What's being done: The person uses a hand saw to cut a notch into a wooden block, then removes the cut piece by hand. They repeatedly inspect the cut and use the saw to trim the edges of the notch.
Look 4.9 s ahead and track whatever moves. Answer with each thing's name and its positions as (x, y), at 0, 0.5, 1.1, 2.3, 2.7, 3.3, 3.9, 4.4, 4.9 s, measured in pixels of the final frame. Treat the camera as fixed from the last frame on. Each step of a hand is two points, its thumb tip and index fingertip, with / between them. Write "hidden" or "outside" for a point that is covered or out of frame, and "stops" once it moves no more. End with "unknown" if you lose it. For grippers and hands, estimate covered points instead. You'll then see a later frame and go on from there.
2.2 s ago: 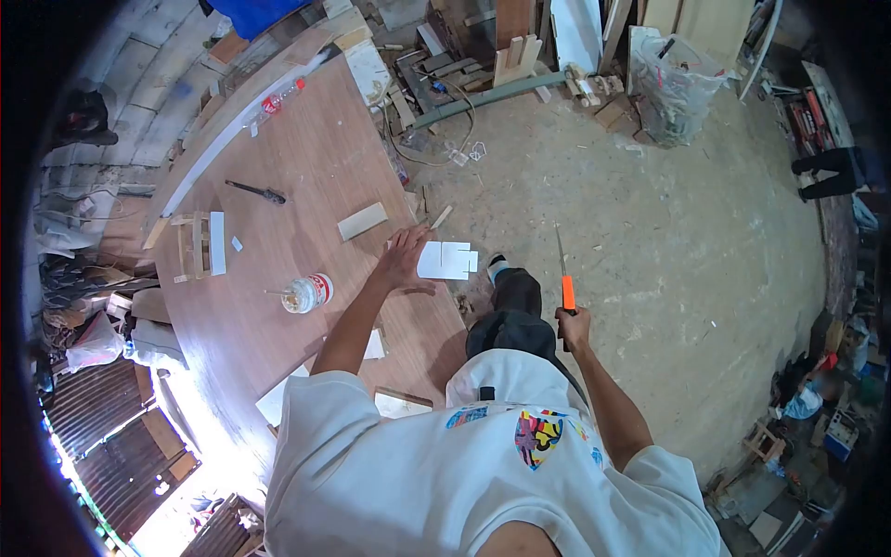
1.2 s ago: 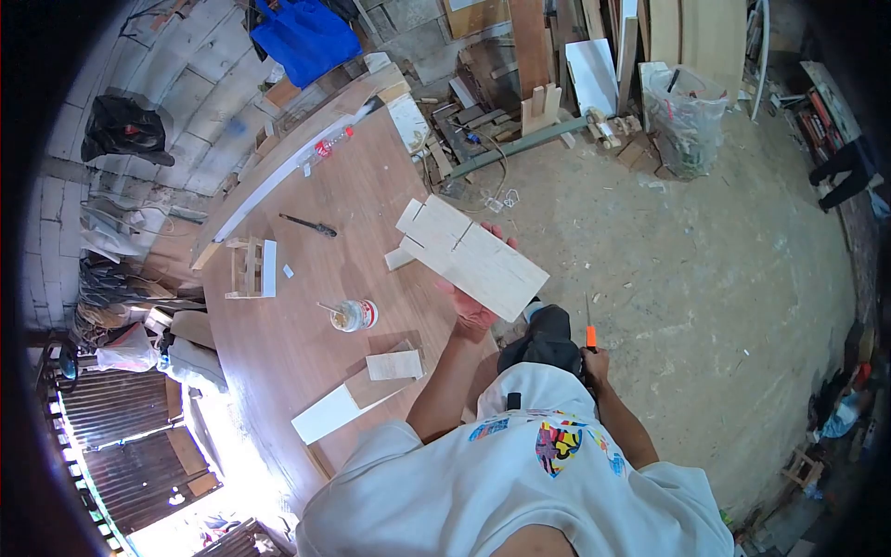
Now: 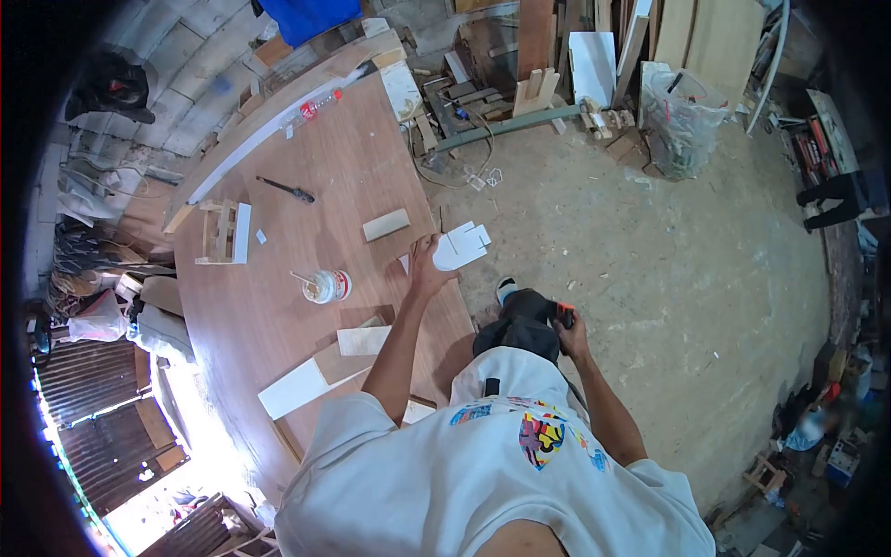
hand saw with orange and black handle: (561, 311) (511, 239) (458, 244) (447, 216) (434, 212) (439, 221) (452, 220) (436, 224) (446, 234)
notched white wooden block: (448, 249) (449, 261) (447, 262) (446, 273) (448, 269) (449, 270) (448, 271) (450, 271) (449, 258)
left hand: (457, 273)/(440, 235) (436, 245)/(432, 243) (434, 241)/(429, 241) (436, 248)/(431, 250) (441, 248)/(430, 244) (442, 255)/(430, 240) (434, 245)/(429, 248) stops
right hand: (553, 321)/(558, 314) (514, 300)/(520, 277) (469, 299)/(473, 284) (431, 217)/(435, 217) (421, 215)/(422, 218) (433, 235)/(431, 237) (446, 231)/(445, 224) (433, 236)/(435, 234) (450, 263)/(448, 257)

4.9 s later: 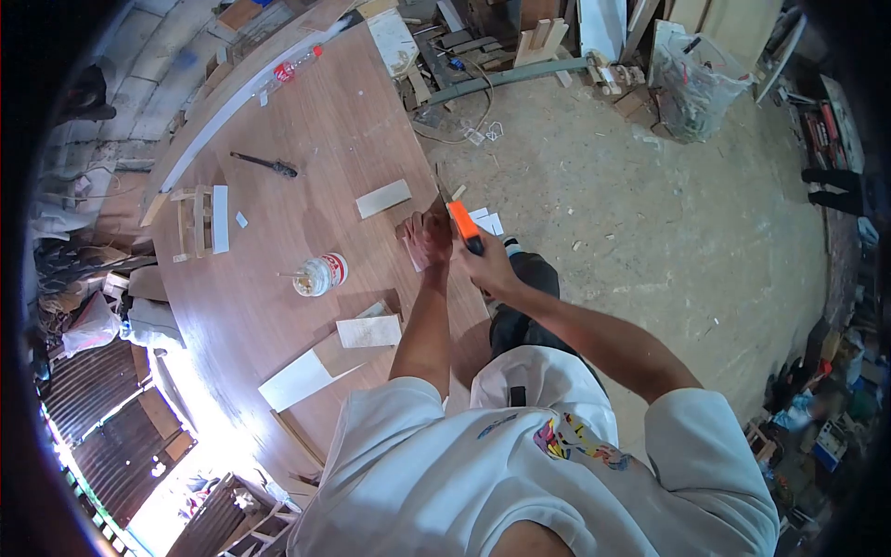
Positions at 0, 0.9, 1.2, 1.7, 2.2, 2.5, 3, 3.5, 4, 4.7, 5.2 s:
hand saw with orange and black handle: (458, 214) (452, 194) (464, 195) (479, 169) (444, 202) (446, 191) (464, 223) (466, 255) (476, 223) (479, 218) (483, 227)
right hand: (463, 249)/(461, 242) (446, 196)/(454, 188) (455, 208)/(458, 200) (454, 160)/(465, 155) (440, 222)/(440, 207) (440, 202)/(439, 204) (468, 266)/(471, 261) (464, 303)/(469, 298) (469, 268)/(476, 273) (476, 237)/(481, 222) (462, 247)/(469, 230)

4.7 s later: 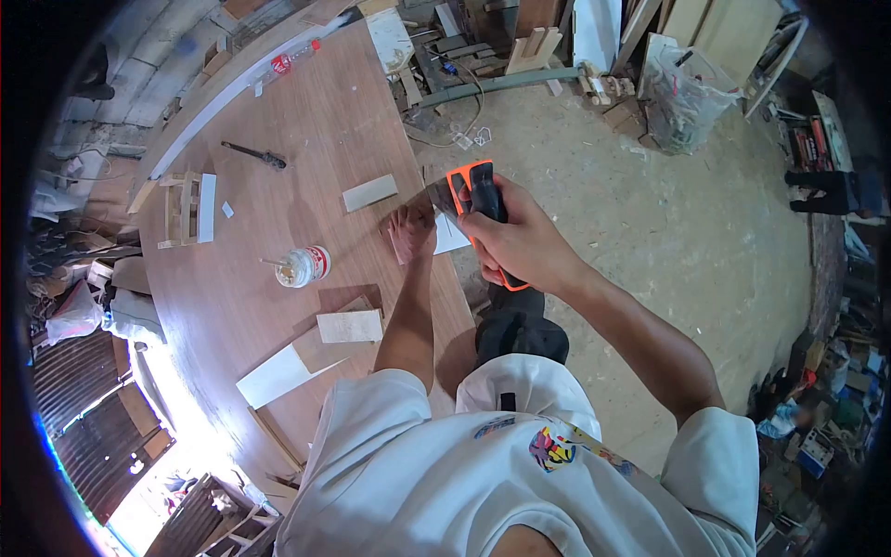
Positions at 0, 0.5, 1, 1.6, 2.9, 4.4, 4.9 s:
hand saw with orange and black handle: (466, 202) (470, 205) (494, 186) (455, 193) (448, 246) (458, 192) (456, 180)
right hand: (462, 220)/(468, 206) (448, 223)/(456, 209) (453, 197)/(466, 189) (444, 202)/(445, 199) (454, 294)/(459, 291) (447, 212)/(452, 197) (450, 189)/(461, 189)

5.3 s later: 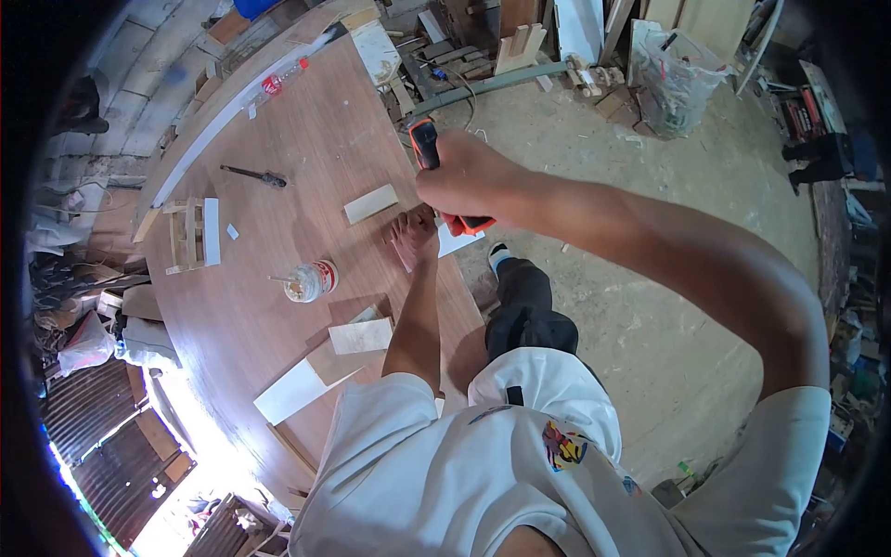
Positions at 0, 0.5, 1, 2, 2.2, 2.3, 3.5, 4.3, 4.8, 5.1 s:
hand saw with orange and black handle: (439, 177) (461, 143) (432, 195) (442, 194) (442, 194) (442, 193) (465, 240) (460, 196) (466, 206) (454, 195)
right hand: (433, 184)/(434, 186) (432, 128)/(432, 133) (431, 204)/(436, 209) (426, 184)/(428, 186) (424, 185)/(427, 187) (434, 202)/(439, 205) (468, 290)/(474, 293) (460, 226)/(466, 218) (469, 247)/(478, 238) (455, 225)/(462, 222)

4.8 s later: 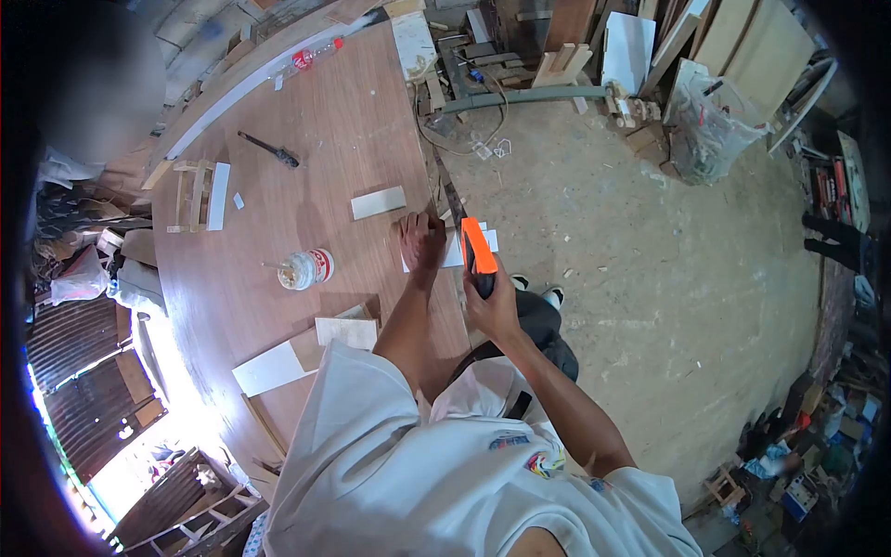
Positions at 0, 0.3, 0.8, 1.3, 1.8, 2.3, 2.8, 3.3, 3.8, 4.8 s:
hand saw with orange and black handle: (471, 230) (461, 217) (459, 219) (453, 249) (464, 277) (467, 301) (458, 248) (456, 241) (458, 235) (464, 255)
notched white wooden block: (451, 248) (443, 243) (445, 240) (446, 236) (447, 230) stops
left hand: (433, 219)/(429, 221) (426, 212)/(420, 216) (437, 213)/(431, 213) (429, 213)/(424, 216) (431, 205)/(426, 206) stops
right hand: (466, 273)/(477, 265) (456, 248)/(464, 245) (452, 252)/(459, 257) (443, 305)/(454, 296) (452, 350)/(462, 339) (462, 388)/(469, 380) (457, 315)/(462, 307) (454, 307)/(459, 294) (456, 293)/(462, 288) (460, 317)/(463, 304)

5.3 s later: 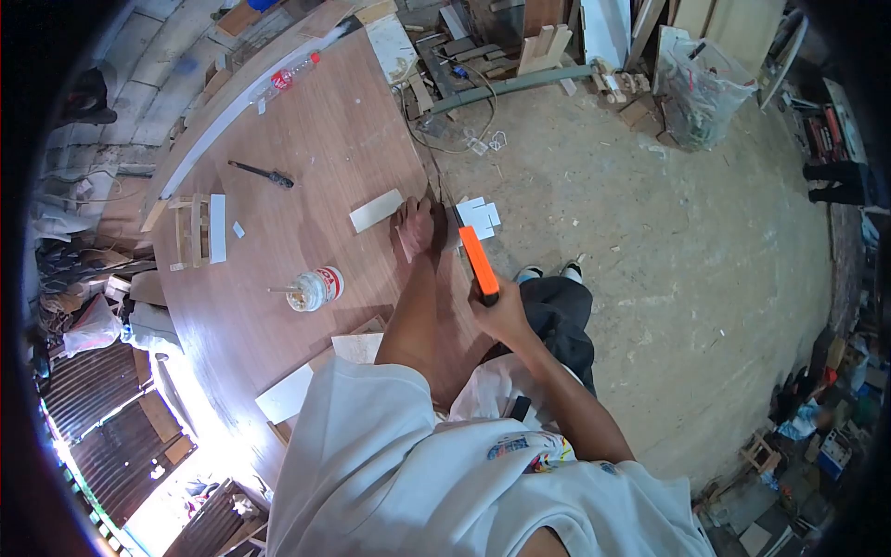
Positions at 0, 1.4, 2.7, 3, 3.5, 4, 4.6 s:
hand saw with orange and black handle: (468, 234) (478, 251) (479, 247) (487, 270) (478, 246) (464, 216) (482, 252)
right hand: (473, 296)/(478, 292) (485, 319)/(491, 314) (485, 318)/(491, 316) (490, 329)/(495, 327) (486, 313)/(492, 312) (468, 268)/(472, 266) (488, 317)/(492, 316)

